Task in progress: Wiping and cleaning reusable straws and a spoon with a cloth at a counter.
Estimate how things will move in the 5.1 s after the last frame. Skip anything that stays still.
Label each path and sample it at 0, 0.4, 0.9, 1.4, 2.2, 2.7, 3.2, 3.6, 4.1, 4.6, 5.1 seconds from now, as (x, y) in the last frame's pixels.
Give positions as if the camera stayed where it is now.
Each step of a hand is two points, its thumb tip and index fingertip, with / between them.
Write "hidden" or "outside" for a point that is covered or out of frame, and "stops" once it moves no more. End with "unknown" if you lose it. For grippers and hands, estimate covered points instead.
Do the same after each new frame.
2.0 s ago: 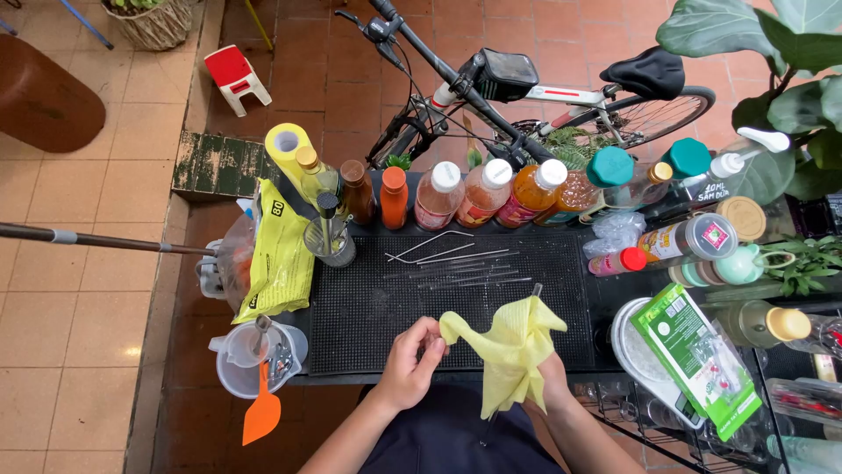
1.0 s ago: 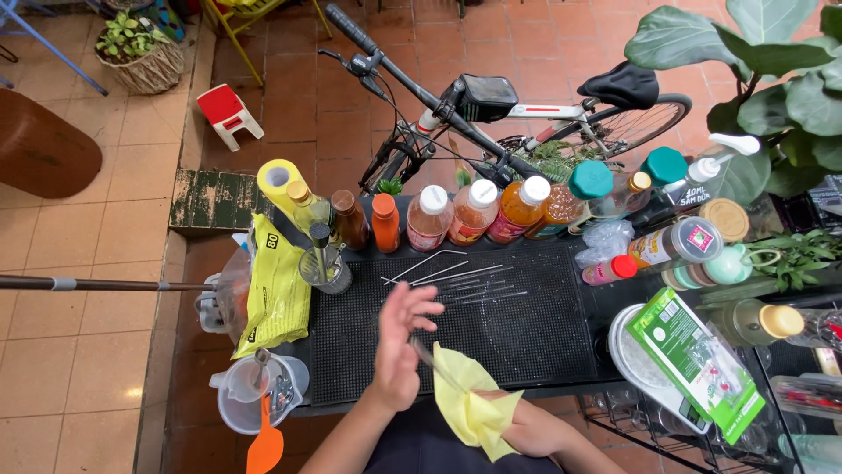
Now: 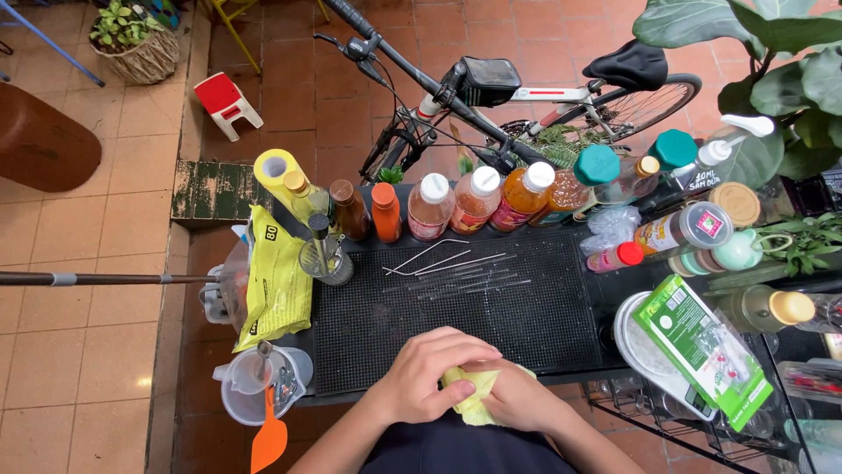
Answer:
yellow cleaning cloth: (476, 392) (471, 394) (468, 382) (469, 382) (484, 396) (475, 388) (504, 353) (506, 375) (541, 375) (571, 354) (582, 381)
clear glass straw: hidden hidden hidden (434, 360) (444, 373) (435, 355) (426, 337) (451, 346) (507, 351) (529, 334) (535, 348)
left hand: (476, 387)/(491, 356) (479, 378)/(488, 356) (453, 360)/(435, 362) (400, 341)/(391, 351) (413, 347)/(404, 354) (452, 362)/(435, 370) (382, 317)/(376, 343) (409, 323)/(407, 334) (499, 340)/(481, 352) (502, 315)/(496, 321) (494, 314)/(501, 319)
right hand: (468, 393)/(459, 386) (464, 383)/(449, 373) (476, 388)/(452, 379) (479, 393)/(458, 387) (479, 402)/(464, 401) (481, 393)/(456, 383) (506, 371)/(483, 341) (509, 375)/(488, 363) (537, 369)/(531, 375) (583, 368)/(557, 338) (578, 377)/(560, 376)

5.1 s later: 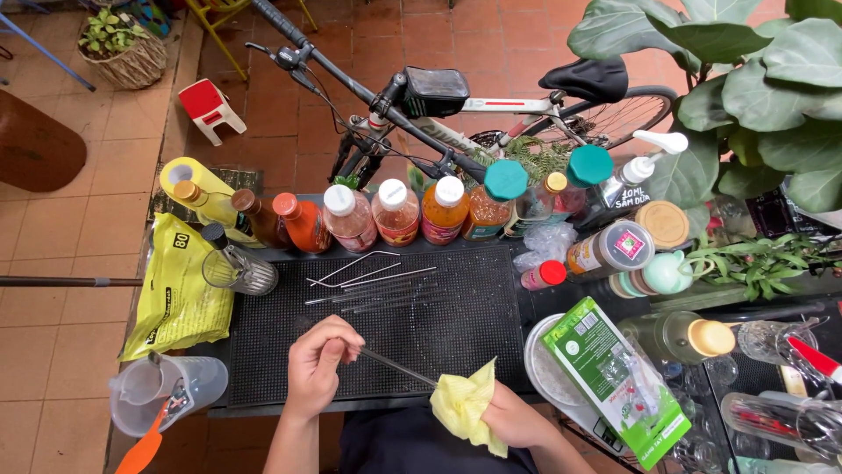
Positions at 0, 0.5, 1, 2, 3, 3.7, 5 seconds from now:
yellow cleaning cloth: (466, 406) (452, 413) (435, 379) (435, 411) (427, 393) (434, 408) (432, 398)
clear glass straw: (405, 370) (418, 392) (430, 393) (392, 385) (329, 349) (356, 375) (406, 371)
left hand: (343, 335)/(359, 340) (393, 382)/(413, 385) (409, 390)/(415, 379) (353, 369)/(360, 369) (255, 333)/(260, 322) (286, 363)/(298, 351) (410, 388)/(400, 381)
right hand: (461, 401)/(445, 398) (448, 414)/(433, 416) (416, 406)/(415, 393) (430, 412)/(412, 408) (438, 395)/(417, 373) (430, 406)/(411, 408) (429, 401)/(407, 383)

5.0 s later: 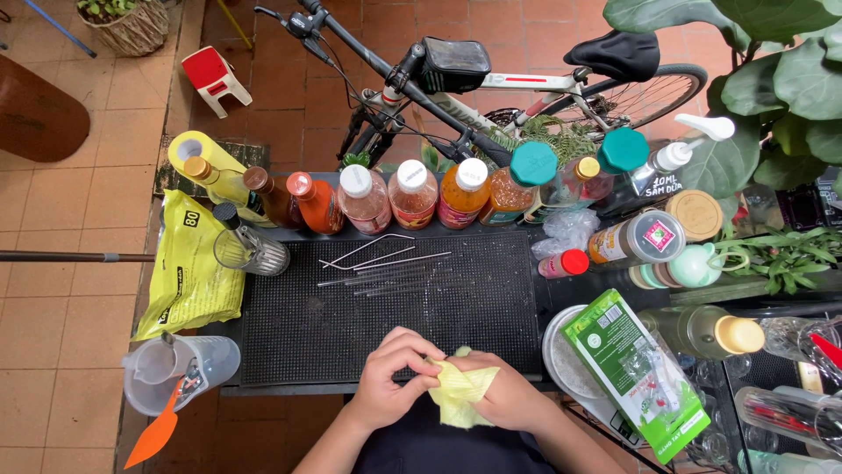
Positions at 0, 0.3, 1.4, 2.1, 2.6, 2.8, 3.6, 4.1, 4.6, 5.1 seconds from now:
yellow cleaning cloth: (460, 390) (464, 364) (481, 385) (476, 401) (461, 399) (466, 394) (472, 390) (436, 340) (416, 352) (370, 383)
clear glass straw: (435, 362) (425, 359) (417, 366) (420, 368) (422, 370) (387, 368) (433, 368) (399, 340) (313, 333) (304, 359)
left hand: (440, 380)/(430, 373) (396, 361)/(381, 353) (380, 373)/(371, 367) (455, 389)/(440, 384) (404, 362)/(404, 357) (326, 353)/(328, 352) (428, 370)/(423, 360) (388, 339)/(376, 335) (228, 327)/(240, 316) (219, 351)/(237, 347)
right hand: (457, 392)/(435, 374) (458, 374)/(453, 355) (482, 394)/(471, 377) (467, 405)/(463, 390) (455, 398)/(436, 390) (456, 392)/(440, 388) (461, 391)/(453, 391) (427, 352)/(426, 332) (407, 366)/(400, 338) (380, 390)/(346, 370)

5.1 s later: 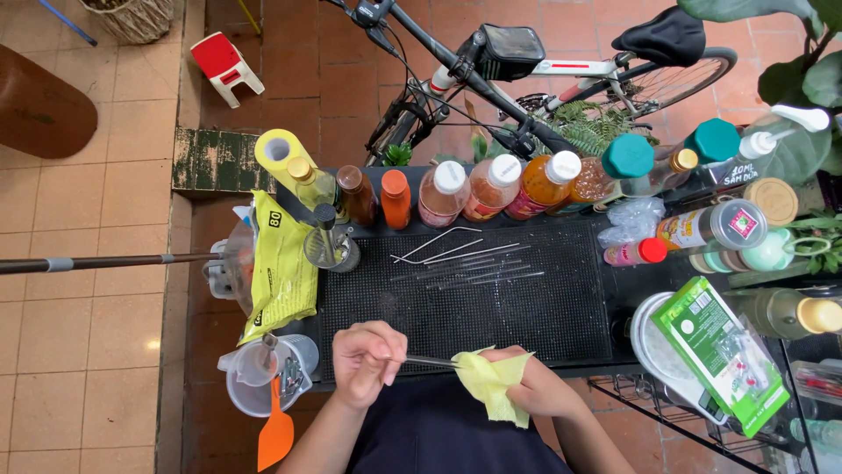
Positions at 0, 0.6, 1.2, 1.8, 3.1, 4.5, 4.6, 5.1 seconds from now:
yellow cleaning cloth: (491, 382) (482, 383) (462, 376) (483, 366) (457, 368) (482, 365) (483, 356) (472, 369)
clear glass straw: (438, 362) (446, 362) (424, 347) (401, 332) (426, 351) (487, 361) (491, 362) (431, 345)
left hand: (373, 360)/(388, 354) (436, 359)/(439, 357) (441, 349)/(433, 347) (334, 327)/(338, 315) (397, 338)/(405, 334) (453, 357)/(436, 358) (450, 349)/(436, 353) (388, 332)/(386, 327)
right hand: (501, 388)/(464, 371) (480, 384)/(460, 377) (456, 374)/(445, 361) (483, 365)/(468, 344) (457, 381)/(437, 375) (478, 379)/(461, 371) (470, 368)/(464, 361) (468, 382)/(458, 365)

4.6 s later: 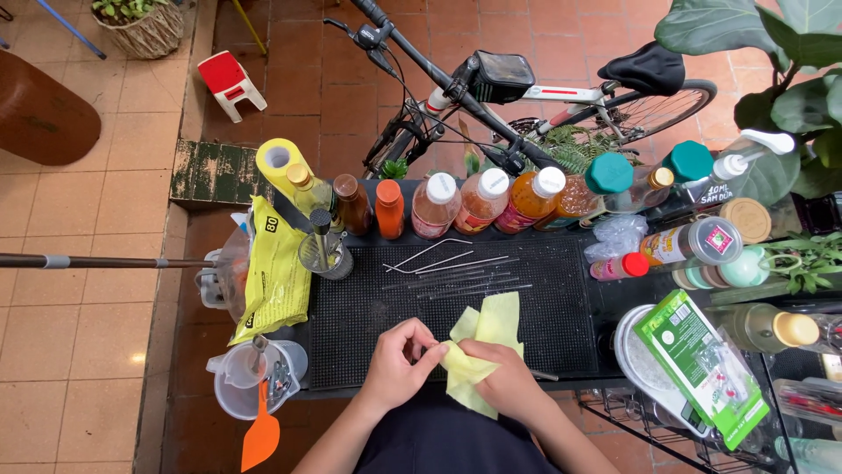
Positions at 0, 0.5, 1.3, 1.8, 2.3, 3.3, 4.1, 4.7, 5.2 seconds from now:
yellow cleaning cloth: (476, 355) (465, 367) (484, 392) (467, 370) (476, 385) (469, 379) (482, 377) (479, 379) (489, 384)
clear glass straw: (484, 361) (426, 342) (437, 346) (443, 348) (408, 348) (406, 345) (454, 347) (447, 357) (423, 355)
left hand: (445, 348)/(430, 351) (384, 327)/(383, 322) (448, 366)/(460, 370) (431, 342)/(426, 340) (346, 335)/(358, 325) (362, 328)/(355, 326) (440, 340)/(426, 337) (443, 356)/(447, 353) (356, 336)/(364, 331)
right hand: (463, 367)/(458, 360) (461, 380)/(452, 363) (488, 398)/(477, 382) (458, 377)/(458, 356) (469, 389)/(456, 377) (458, 381)/(451, 372) (475, 377)/(468, 362) (475, 377)/(459, 368) (481, 383)/(462, 372)

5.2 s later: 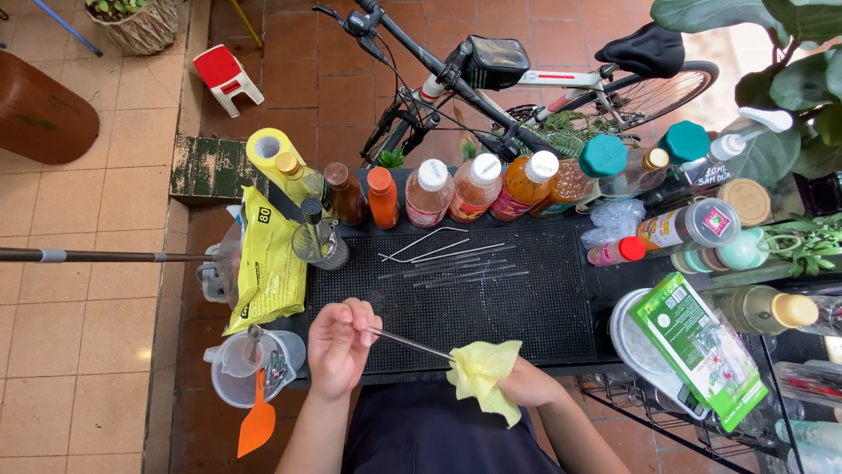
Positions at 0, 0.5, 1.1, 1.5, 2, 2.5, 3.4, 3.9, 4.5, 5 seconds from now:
yellow cleaning cloth: (483, 374) (483, 378) (470, 363) (467, 342) (473, 373) (468, 375) (463, 379) (458, 370) (480, 373) (485, 375)
clear glass straw: (414, 345) (443, 354) (428, 339) (416, 328) (408, 357) (431, 361) (421, 352) (416, 347) (386, 351) (415, 350)
left hand: (345, 327)/(353, 321) (406, 334)/(413, 335) (447, 343)/(436, 340) (381, 316)/(362, 323) (338, 353)/(344, 341) (409, 358)/(411, 353) (437, 368)/(441, 357) (397, 345)/(399, 339) (294, 338)/(298, 323) (367, 342)/(357, 336)
right hand: (475, 373)/(456, 362) (474, 380)/(459, 371) (466, 365)/(461, 345) (453, 350)/(453, 337) (485, 385)/(463, 367) (463, 385)/(448, 373) (458, 377)/(440, 377) (456, 373)/(442, 368) (476, 381)/(460, 366) (477, 376)/(462, 358)

